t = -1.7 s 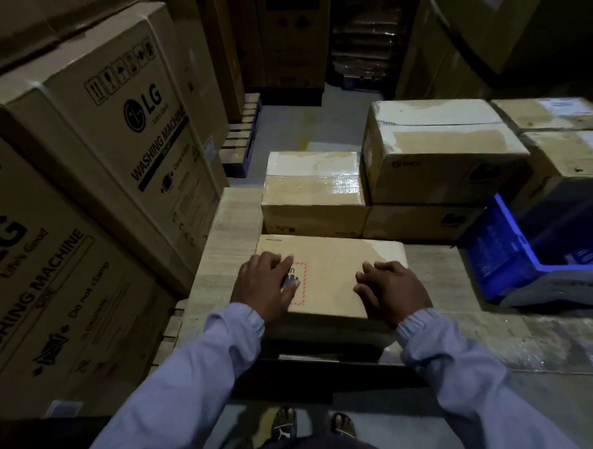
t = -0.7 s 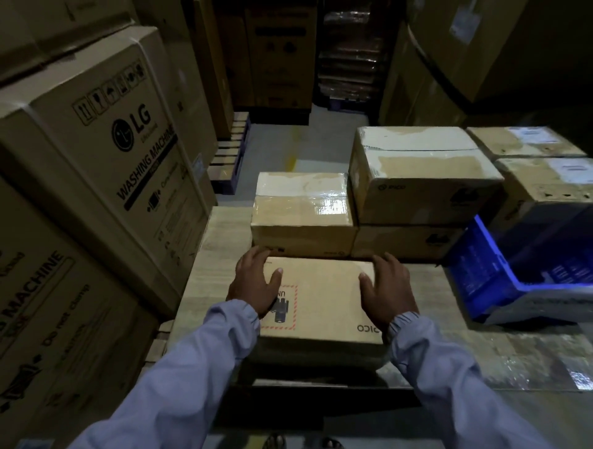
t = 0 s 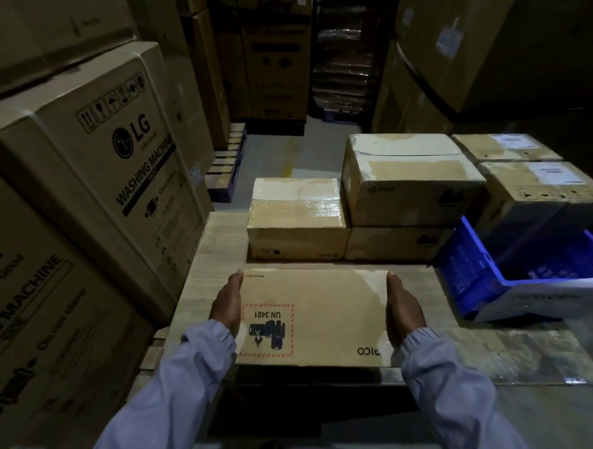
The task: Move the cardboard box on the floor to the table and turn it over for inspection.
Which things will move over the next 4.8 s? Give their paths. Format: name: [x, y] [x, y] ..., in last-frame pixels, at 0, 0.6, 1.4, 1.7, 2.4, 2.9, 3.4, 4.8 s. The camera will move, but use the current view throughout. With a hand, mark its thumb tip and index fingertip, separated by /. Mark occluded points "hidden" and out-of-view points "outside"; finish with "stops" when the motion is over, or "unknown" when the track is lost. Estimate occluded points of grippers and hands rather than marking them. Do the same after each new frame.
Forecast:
PICO cardboard box with torn, taped top: [314, 317] [313, 321] [311, 322] [312, 320] [312, 320] [314, 322] [316, 329] [312, 301]
left hand: [237, 269]/[259, 296] [245, 332]/[243, 318] [271, 339]/[267, 313] [279, 322]/[274, 298] [284, 296]/[269, 271] [275, 286]/[241, 283] [267, 285]/[244, 291] [285, 304]/[272, 274]
right hand: [394, 269]/[375, 296] [377, 330]/[383, 325] [347, 343]/[349, 326] [344, 334]/[350, 317] [334, 299]/[347, 275] [363, 286]/[385, 287] [377, 272]/[371, 282] [315, 304]/[323, 281]

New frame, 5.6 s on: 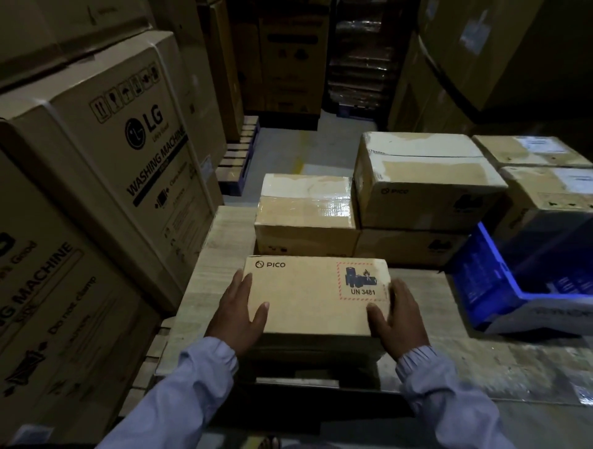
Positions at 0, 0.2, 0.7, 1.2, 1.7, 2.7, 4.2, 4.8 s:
PICO cardboard box with torn, taped top: [316, 304] [317, 305] [342, 295] [316, 292] [291, 299] [291, 297] [316, 290] [310, 299]
left hand: [266, 301]/[249, 274] [258, 308]/[243, 278] [279, 317]/[265, 302] [266, 266]/[271, 255] [247, 290]/[241, 269] [273, 284]/[267, 255] [252, 287]/[248, 277] [255, 300]/[246, 285]
right hand: [367, 304]/[379, 287] [380, 313]/[382, 307] [376, 281]/[386, 245] [357, 295]/[374, 265] [315, 301]/[331, 274] [293, 282]/[297, 253] [333, 277]/[339, 242] [285, 311]/[291, 274]

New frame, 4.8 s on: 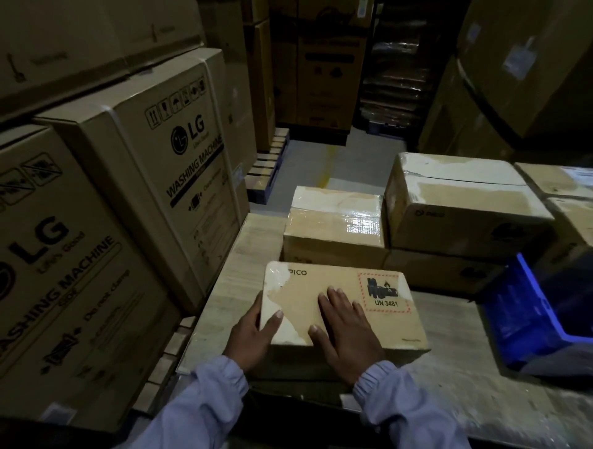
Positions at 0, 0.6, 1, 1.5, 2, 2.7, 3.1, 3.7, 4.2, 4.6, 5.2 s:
PICO cardboard box with torn, taped top: [338, 315] [333, 319] [332, 320] [332, 317] [335, 322] [375, 311] [346, 317] [330, 313] [329, 313] [326, 317] [330, 318]
left hand: [284, 310]/[275, 294] [285, 318]/[267, 282] [310, 324]/[291, 286] [307, 315]/[303, 284] [283, 318]/[267, 288] [308, 336]/[298, 328] [305, 291]/[299, 274] [286, 290]/[280, 263] [302, 275]/[293, 265] [294, 275]/[266, 265] [279, 272]/[273, 282]
right hand: [315, 324]/[321, 288] [305, 321]/[313, 296] [314, 313]/[324, 282] [361, 310]/[372, 284] [392, 325]/[415, 313] [368, 308]/[384, 275] [334, 342]/[339, 292] [356, 317]/[359, 283] [358, 287]/[361, 267] [363, 286]/[385, 267] [384, 287]/[387, 286]

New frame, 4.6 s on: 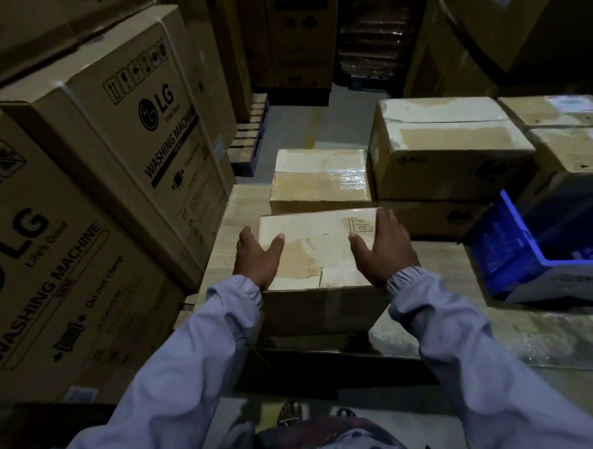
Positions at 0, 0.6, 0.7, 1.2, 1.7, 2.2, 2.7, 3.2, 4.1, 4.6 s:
PICO cardboard box with torn, taped top: [318, 270] [320, 271] [319, 274] [313, 294] [319, 295] [319, 296] [322, 294] [313, 296] [284, 213] [295, 134]
left hand: [281, 235]/[253, 230] [265, 232]/[262, 244] [248, 227]/[256, 243] [248, 284]/[242, 271] [288, 332]/[283, 323] [287, 286]/[254, 248] [280, 273]/[261, 259] [259, 303]/[253, 295] [209, 210]/[211, 193] [238, 131]/[227, 116]
right hand: [350, 236]/[371, 217] [370, 234]/[373, 234] [377, 229]/[374, 239] [391, 254]/[378, 274] [375, 319]/[376, 301] [380, 322]/[383, 341] [361, 331]/[359, 330] [374, 309]/[379, 287] [347, 224]/[374, 196] [348, 152]/[359, 115]

